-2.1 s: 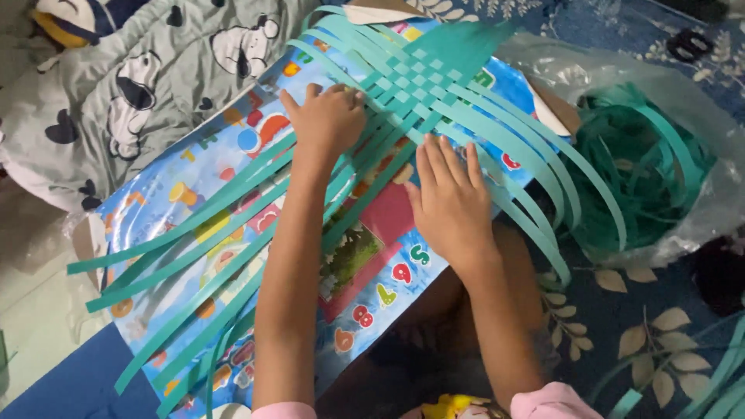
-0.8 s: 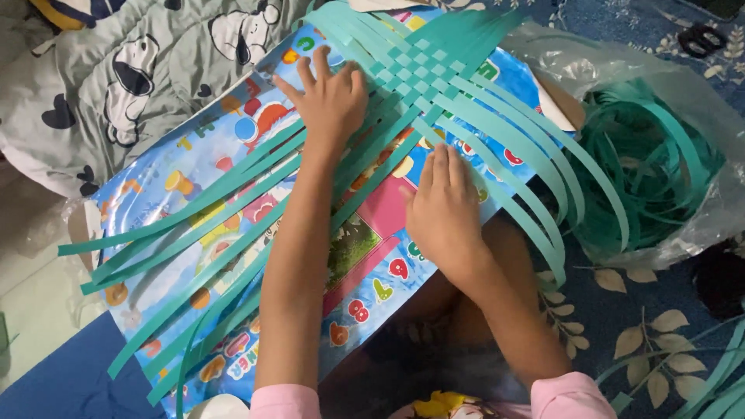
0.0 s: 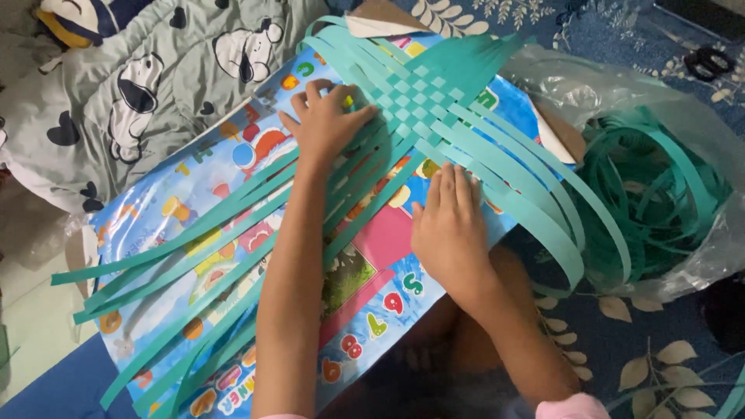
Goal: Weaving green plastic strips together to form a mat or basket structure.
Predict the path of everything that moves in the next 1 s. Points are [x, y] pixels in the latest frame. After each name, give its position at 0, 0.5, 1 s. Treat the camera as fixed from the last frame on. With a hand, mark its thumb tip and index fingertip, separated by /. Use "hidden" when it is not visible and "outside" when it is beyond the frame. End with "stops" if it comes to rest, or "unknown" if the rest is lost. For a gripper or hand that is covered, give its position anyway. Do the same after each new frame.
left hand: [376, 111]/[355, 98] [372, 112]/[344, 95] [380, 117]/[346, 85]

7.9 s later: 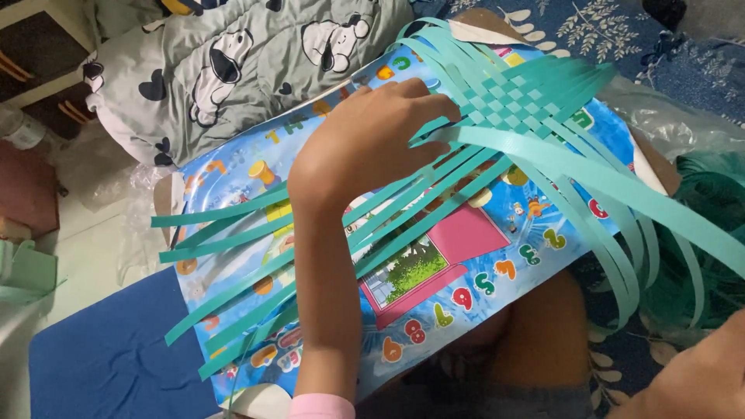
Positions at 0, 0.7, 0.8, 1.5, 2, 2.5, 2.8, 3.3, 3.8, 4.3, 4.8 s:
light green plastic strip: [605, 180] [663, 222] [653, 282] [632, 212] [596, 291] [668, 353] [655, 331] [629, 332] [629, 344] [628, 335] [625, 337]
left hand: [437, 144]/[448, 116] [479, 90]/[481, 86] [509, 91]/[512, 81] [563, 153]/[577, 140] [464, 194]/[469, 187] [466, 196]/[449, 199] [471, 165]/[449, 192] [431, 184]/[429, 174] [445, 188]/[460, 183] [440, 201]/[466, 188] [444, 192]/[459, 188]

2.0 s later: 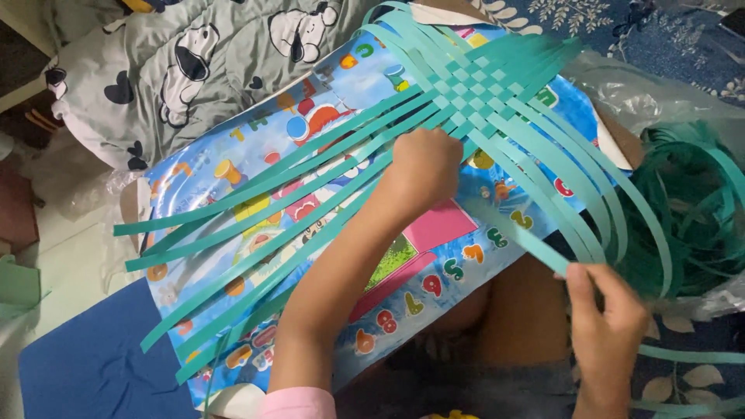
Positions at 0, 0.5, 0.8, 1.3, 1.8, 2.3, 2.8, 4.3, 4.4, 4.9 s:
light green plastic strip: [561, 265] [626, 320] [611, 300] [592, 303] [591, 314] [590, 306] [587, 308] [570, 274] [567, 276] [567, 284]
left hand: [433, 178]/[438, 170] [432, 180]/[417, 184] [432, 149]/[413, 177] [399, 170]/[398, 160] [410, 173]/[426, 168] [407, 186]/[434, 172] [411, 177]/[427, 172] [360, 157]/[386, 151] [354, 162]/[385, 156] [367, 191]/[375, 179]
right hand: [569, 271]/[562, 274] [533, 263]/[528, 268] [497, 239]/[496, 245] [481, 219]/[485, 228] [497, 221]/[500, 232] [495, 221]/[499, 230] [499, 224]/[500, 237] [467, 233]/[467, 212] [465, 234]/[465, 212] [460, 224]/[462, 210]

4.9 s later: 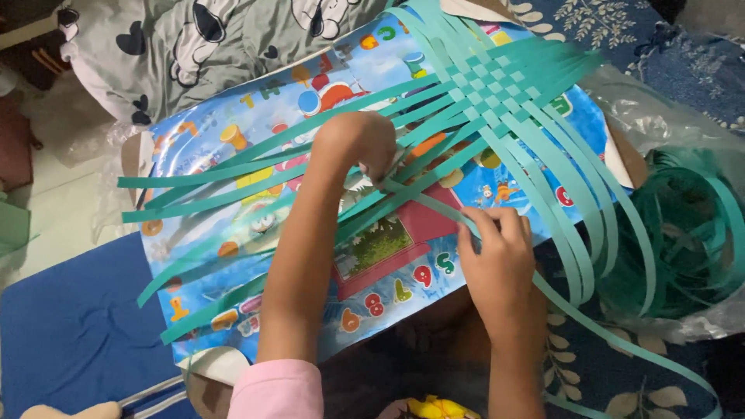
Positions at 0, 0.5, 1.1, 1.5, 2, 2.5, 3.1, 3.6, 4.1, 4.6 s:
light green plastic strip: [556, 299] [555, 288] [556, 301] [544, 288] [540, 287] [541, 286] [519, 259] [511, 256] [480, 205] [477, 199]
left hand: [372, 181]/[381, 171] [387, 140]/[393, 126] [378, 130]/[387, 108] [383, 133]/[394, 127] [364, 158]/[383, 140] [356, 145]/[375, 127] [373, 120]/[388, 110] [358, 99]/[370, 82] [363, 99]/[370, 92] [393, 68]/[371, 56]
right hand: [460, 226]/[464, 212] [469, 225]/[473, 200] [476, 233]/[483, 211] [460, 227]/[464, 208] [460, 226]/[462, 205] [466, 229]/[466, 204] [481, 234]/[483, 210] [479, 238]/[480, 216] [435, 206]/[452, 172] [484, 266]/[493, 228]

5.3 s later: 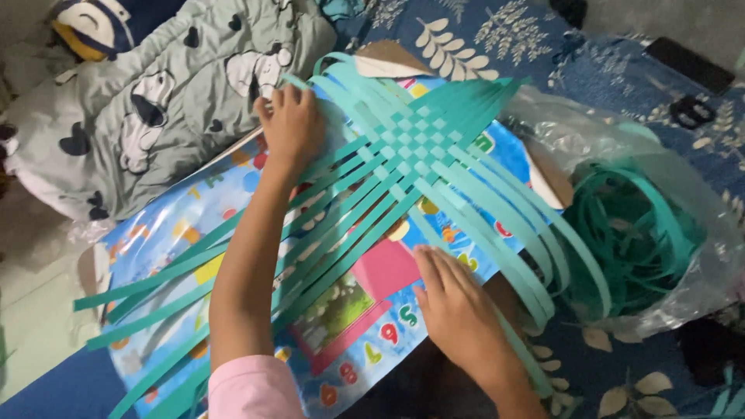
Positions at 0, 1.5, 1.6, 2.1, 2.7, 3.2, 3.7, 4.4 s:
light green plastic strip: [421, 221] [412, 204] [411, 202] [419, 204] [422, 199] [417, 190] stops
left hand: [314, 108]/[306, 98] [320, 88]/[314, 75] [319, 89]/[313, 81] [313, 85]/[305, 83] [336, 136]/[354, 127] [328, 146]/[359, 133] [335, 138]/[363, 126] [361, 176]/[363, 128]
right hand: [415, 294]/[419, 250] [399, 323]/[392, 316] [397, 321]/[392, 315] [422, 285]/[421, 254] [413, 246]/[436, 212] [399, 222]/[420, 198] [410, 214]/[430, 200] [412, 223]/[428, 197]

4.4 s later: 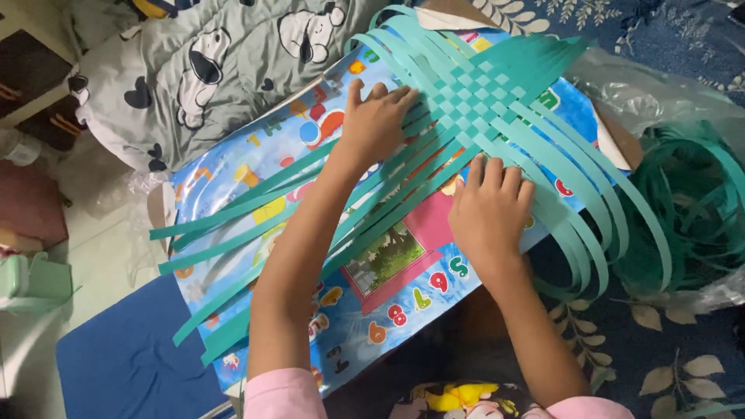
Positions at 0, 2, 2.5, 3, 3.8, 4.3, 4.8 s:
light green plastic strip: hidden hidden hidden [722, 231] [470, 176] [548, 239] [585, 297]
left hand: [407, 139]/[414, 89] [459, 141]/[428, 115] [459, 143]/[430, 117] [514, 168]/[528, 128] [267, 56]/[282, 35] [405, 91]/[421, 69] [510, 161]/[520, 136]

